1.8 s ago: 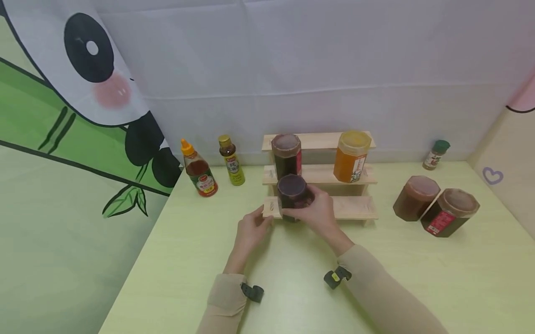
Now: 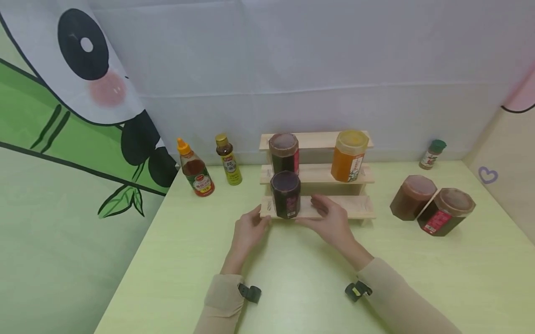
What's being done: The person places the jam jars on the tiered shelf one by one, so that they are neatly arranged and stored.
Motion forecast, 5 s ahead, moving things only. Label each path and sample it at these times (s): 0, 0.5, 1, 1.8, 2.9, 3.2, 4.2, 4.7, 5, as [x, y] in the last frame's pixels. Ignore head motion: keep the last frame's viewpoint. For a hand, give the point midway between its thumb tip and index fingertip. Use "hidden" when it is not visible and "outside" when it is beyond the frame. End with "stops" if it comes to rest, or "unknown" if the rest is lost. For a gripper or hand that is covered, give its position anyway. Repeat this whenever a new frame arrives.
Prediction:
right hand: [296, 207] [314, 213] [342, 217] [411, 208] [456, 207] [447, 210] [431, 211] stops

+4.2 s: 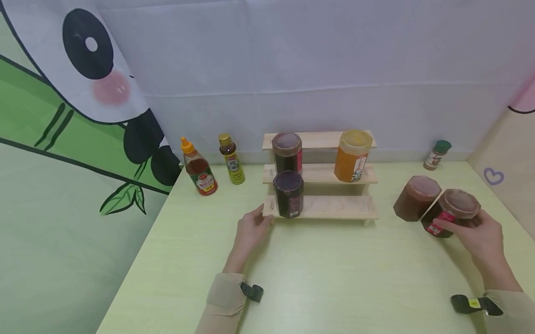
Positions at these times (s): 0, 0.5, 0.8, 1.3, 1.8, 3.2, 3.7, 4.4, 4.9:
dark jam jar with pink label: [450, 212] [450, 213] [450, 213] [447, 220] [436, 228] [378, 219] [366, 214] [337, 196] [327, 193]
right hand: [435, 212] [436, 212] [437, 211] [434, 220] [426, 227] [367, 218] [355, 212] [327, 194] [317, 190]

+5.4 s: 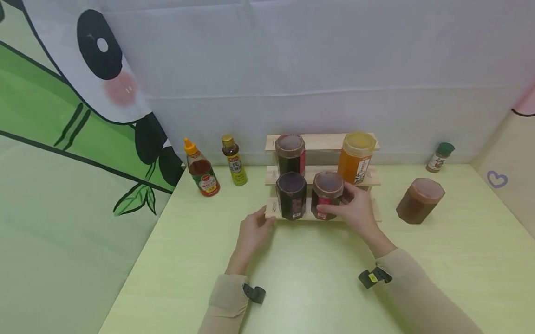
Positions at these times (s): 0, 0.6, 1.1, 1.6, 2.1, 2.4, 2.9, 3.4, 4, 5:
right hand: [317, 193] [326, 194] [342, 200] [368, 197] [402, 187] [417, 185] [428, 191] [425, 198] [415, 205] [410, 199]

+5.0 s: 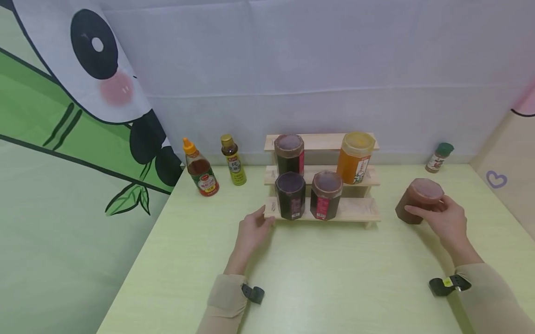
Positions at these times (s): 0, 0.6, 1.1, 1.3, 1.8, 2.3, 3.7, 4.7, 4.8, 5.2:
reddish-brown jam jar: [419, 200] [419, 200] [419, 197] [417, 196] [400, 197] [379, 196] [360, 195] stops
right hand: [410, 199] [409, 199] [408, 198] [407, 198] [390, 198] [370, 194] [351, 192] [351, 196] [351, 196] [353, 200]

